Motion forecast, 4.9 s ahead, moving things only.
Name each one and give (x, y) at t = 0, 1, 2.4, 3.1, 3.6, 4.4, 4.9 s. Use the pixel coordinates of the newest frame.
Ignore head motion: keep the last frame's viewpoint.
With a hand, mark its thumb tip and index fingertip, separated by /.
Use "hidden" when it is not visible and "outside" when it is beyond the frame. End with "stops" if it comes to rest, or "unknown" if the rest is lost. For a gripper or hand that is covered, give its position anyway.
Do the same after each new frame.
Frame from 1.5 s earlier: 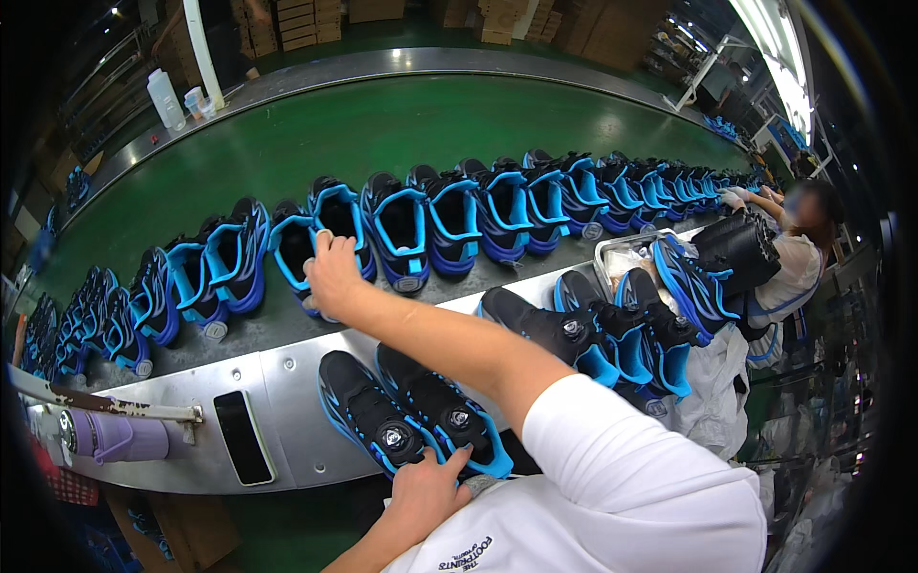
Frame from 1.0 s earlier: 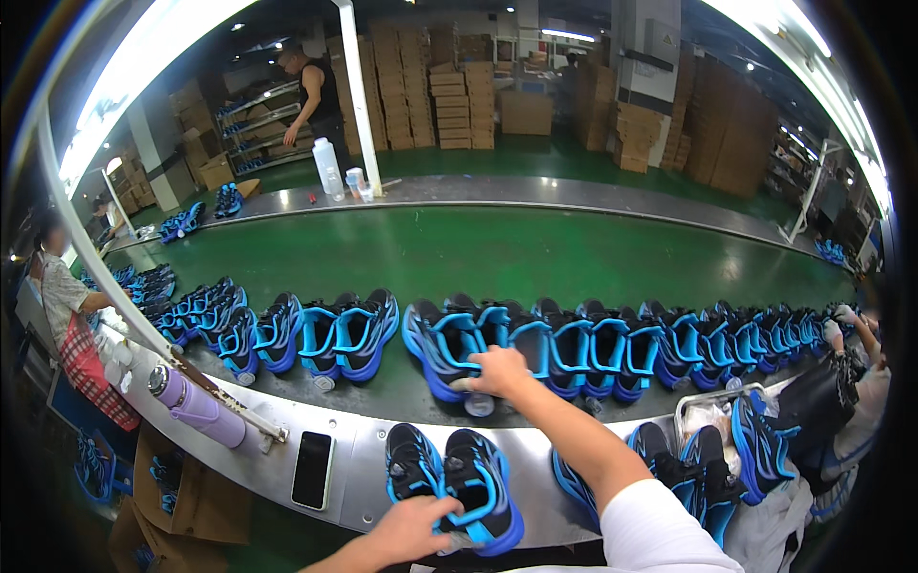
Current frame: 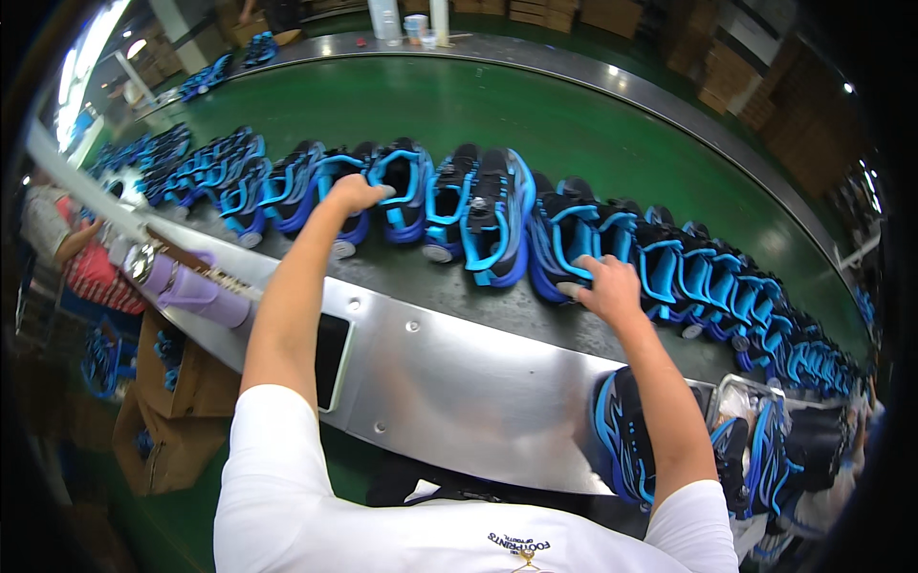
black and blue sneaker: (562, 241) (546, 284) stops
black and blue sneaker: (614, 244) (594, 265) stops
black and blue sneaker: (341, 193) (459, 399) (475, 407) (483, 401) (489, 407) stops
black and blue sneaker: (402, 189) (519, 424) (533, 424) (551, 432) (556, 437) stops
left hand: (391, 194)/(361, 198) (469, 451)/(463, 426) (470, 434)/(498, 396) (463, 417)/(482, 405) (480, 420)/(498, 404) (472, 414)/(504, 385) (485, 421)/(504, 393)
right hand: (562, 289)/(580, 266) (518, 448)/(518, 401) (520, 453)/(531, 406) (510, 444)/(518, 423) (532, 449)/(534, 428) (553, 455)/(551, 437) (552, 456)/(548, 424)

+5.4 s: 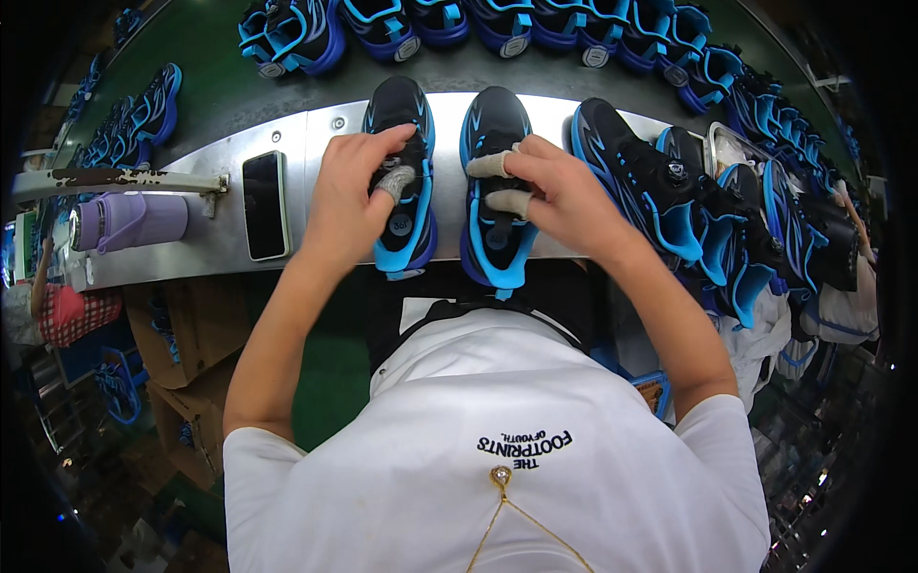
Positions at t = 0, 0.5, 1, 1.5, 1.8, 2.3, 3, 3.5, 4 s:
left hand: (395, 182)/(411, 138) (498, 228)/(511, 218) (501, 237)/(518, 220) (422, 181)/(418, 157) (398, 185)/(410, 134) (408, 196)/(405, 155) (409, 192)/(407, 162) (404, 194)/(406, 168) (378, 235)/(393, 213)
right hand: (497, 213)/(475, 170) (503, 204)/(471, 154) (503, 210)/(475, 162) (502, 134)/(501, 87) (409, 109)/(409, 73) (388, 112)/(382, 79) (388, 116)/(380, 85) (391, 108)/(377, 77) (406, 202)/(371, 179)

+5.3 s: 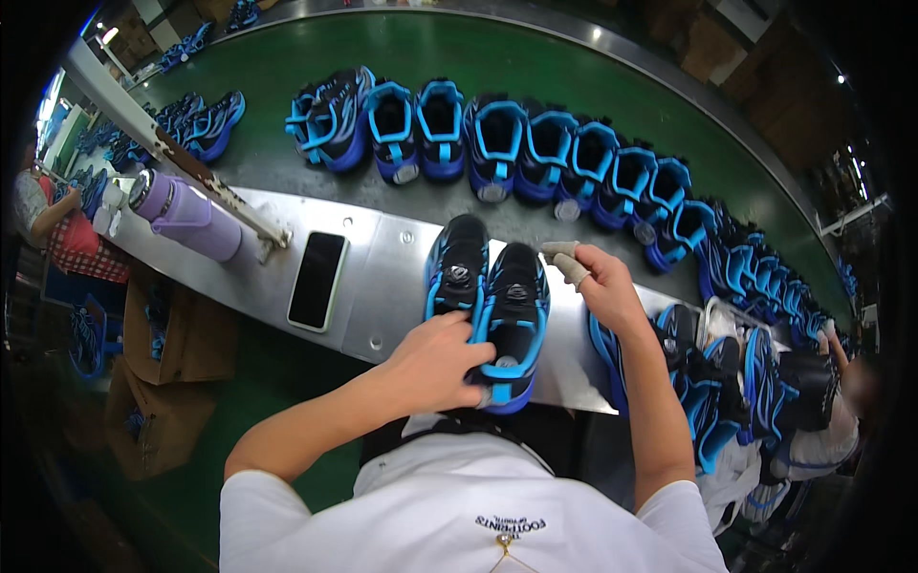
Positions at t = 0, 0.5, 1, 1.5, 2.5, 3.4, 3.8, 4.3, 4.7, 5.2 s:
black and blue sneaker: (393, 132) (393, 121) (605, 62) (549, 242) (468, 324) (469, 332) (474, 330) (479, 343) (488, 345) (489, 348)
black and blue sneaker: (440, 129) (440, 115) (671, 59) (611, 210) (530, 321) (533, 322) (538, 325) (537, 327) (545, 331) (547, 333)
black and blue sneaker: (456, 284) (420, 282) (335, 128) (328, 115) stops
black and blue sneaker: (512, 322) (478, 312) (420, 136) (381, 95) (381, 95) (381, 95) (381, 95) (381, 95) (381, 95) hidden
left hand: (481, 396)/(484, 364) (449, 401)/(455, 370) (388, 189)/(387, 178) (376, 145)/(374, 112) (461, 359)/(489, 334) (487, 390)/(495, 337) (481, 389)/(499, 349) (475, 373)/(495, 347) (487, 370)/(499, 345) (477, 368)/(496, 333)
right hand: (558, 259)/(547, 246) (380, 156)/(405, 138) (696, 90)/(677, 102) (597, 334)/(612, 308) (548, 350)/(529, 315) (519, 369)/(521, 319) (525, 371)/(520, 338) (543, 355)/(526, 336) (548, 350)/(536, 327) (558, 348)/(540, 318)

